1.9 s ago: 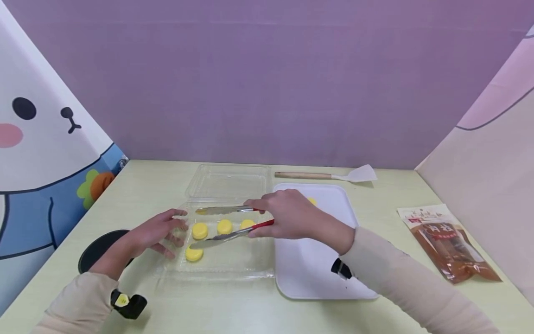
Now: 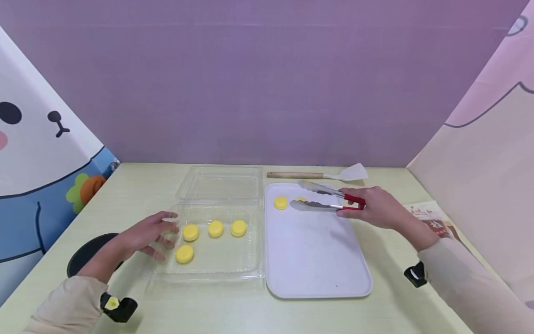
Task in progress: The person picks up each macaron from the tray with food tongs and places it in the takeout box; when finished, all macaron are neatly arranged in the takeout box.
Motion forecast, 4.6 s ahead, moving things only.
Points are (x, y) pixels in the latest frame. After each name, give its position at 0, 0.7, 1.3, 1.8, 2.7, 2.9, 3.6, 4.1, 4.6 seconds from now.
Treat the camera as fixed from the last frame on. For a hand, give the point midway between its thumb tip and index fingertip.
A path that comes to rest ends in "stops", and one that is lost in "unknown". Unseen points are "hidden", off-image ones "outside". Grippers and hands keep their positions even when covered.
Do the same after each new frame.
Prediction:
metal tongs with red handles: (337, 199) (335, 205) (335, 207) (335, 204) (322, 197) (310, 198) (269, 213) (248, 226) (239, 234)
yellow macaron: (301, 200) (301, 200) (302, 201) (303, 197) (284, 195) (275, 198) (234, 219) (215, 233) (206, 243)
right hand: (339, 205) (336, 209) (336, 212) (337, 209) (323, 203) (312, 204) (271, 218) (249, 229) (239, 237)

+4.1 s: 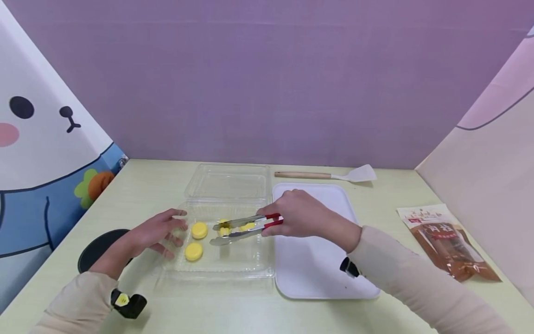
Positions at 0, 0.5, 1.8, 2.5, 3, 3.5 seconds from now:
metal tongs with red handles: (258, 225) (248, 233) (262, 234) (282, 220) (312, 203) (326, 199)
yellow macaron: (224, 232) (215, 241) (218, 250) stops
right hand: (259, 228) (248, 237) (264, 238) (283, 222) (314, 207) (326, 202)

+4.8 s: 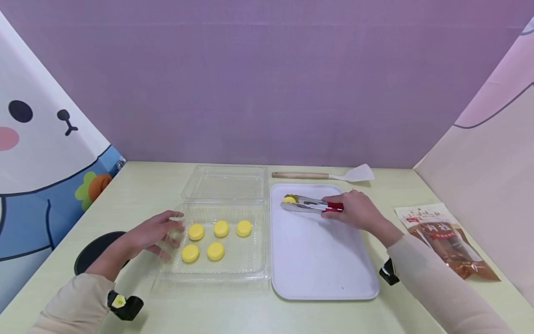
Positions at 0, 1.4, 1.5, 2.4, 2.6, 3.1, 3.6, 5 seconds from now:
metal tongs with red handles: (323, 206) (298, 220) (293, 223) (271, 235) (270, 236) (270, 235) (284, 219) (353, 206)
yellow macaron: (289, 200) (260, 224) (255, 228) (243, 249) stops
right hand: (322, 209) (300, 223) (295, 226) (277, 243) (276, 243) (277, 242) (284, 223) (351, 209)

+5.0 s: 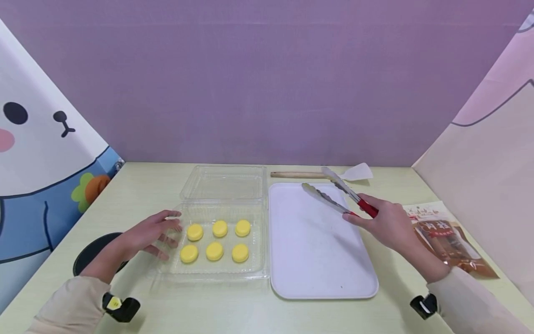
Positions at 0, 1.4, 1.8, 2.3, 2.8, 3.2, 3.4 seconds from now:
metal tongs with red handles: (351, 205) (390, 228) (389, 231) (388, 233) (385, 238) stops
right hand: (350, 208) (388, 236) (387, 238) (386, 239) (378, 220) (333, 189) (308, 183)

